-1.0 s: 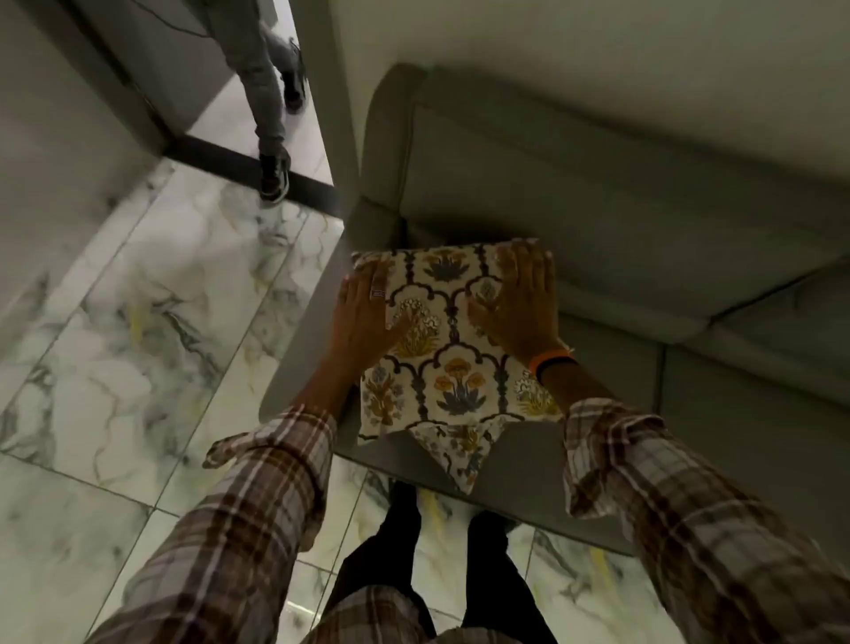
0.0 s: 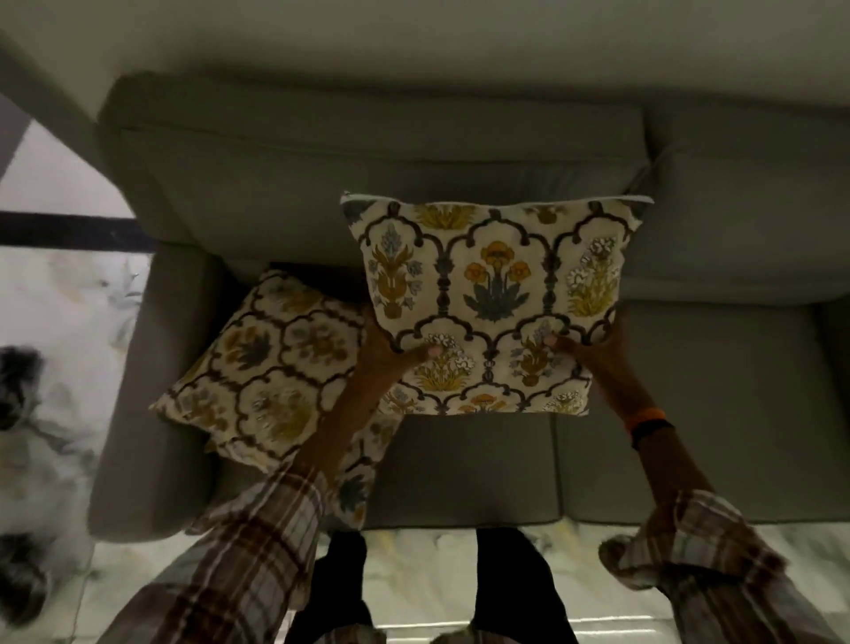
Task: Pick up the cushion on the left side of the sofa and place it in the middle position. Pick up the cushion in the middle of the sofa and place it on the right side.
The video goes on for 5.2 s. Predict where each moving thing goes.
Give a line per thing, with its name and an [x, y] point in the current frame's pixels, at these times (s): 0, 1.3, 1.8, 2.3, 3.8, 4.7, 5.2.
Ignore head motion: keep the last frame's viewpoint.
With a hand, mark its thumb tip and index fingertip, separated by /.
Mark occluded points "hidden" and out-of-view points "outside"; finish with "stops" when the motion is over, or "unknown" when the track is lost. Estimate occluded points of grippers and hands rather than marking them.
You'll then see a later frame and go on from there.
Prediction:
floral cushion with white zipper edge: [491, 305] [577, 305] stops
floral patterned cushion: [276, 372] [276, 372] [295, 384] [432, 385] [808, 318] [792, 334] [792, 334]
floral patterned cushion: [356, 471] [356, 471] [356, 471] [356, 471] [356, 471] [356, 471] [302, 411]
left hand: [439, 351]/[388, 299] [424, 350]/[402, 313] [261, 331]/[220, 326] [383, 405]/[358, 376] [806, 343]/[773, 313] [545, 392]/[536, 359] [293, 378]/[256, 355]
right hand: [545, 344]/[575, 302] [432, 367]/[457, 346] [341, 379]/[359, 377] [488, 388]/[496, 370] outside [555, 388]/[572, 377] [359, 394]/[385, 408]

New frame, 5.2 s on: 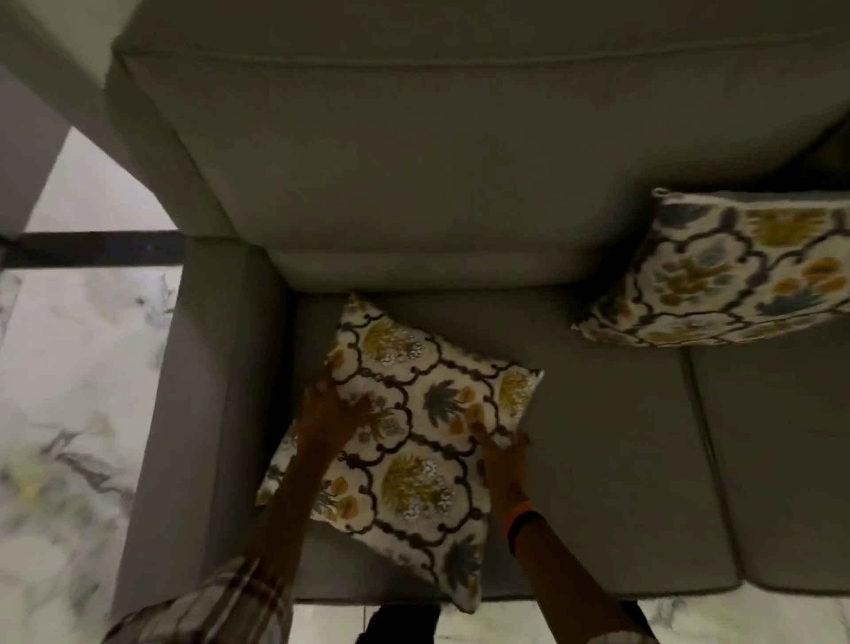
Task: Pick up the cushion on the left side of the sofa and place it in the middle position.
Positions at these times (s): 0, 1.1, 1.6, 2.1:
floral cushion with white zipper edge: [750, 272] [750, 272] [750, 272] [770, 259]
floral patterned cushion: [405, 445] [375, 303] [336, 312] [336, 312]
left hand: [378, 396]/[326, 367] [345, 350]/[283, 313] [564, 407]/[523, 351] [722, 323]/[671, 281]
right hand: [469, 416]/[494, 432] [422, 350]/[470, 295] [604, 372]/[654, 347] [807, 312]/[820, 265]

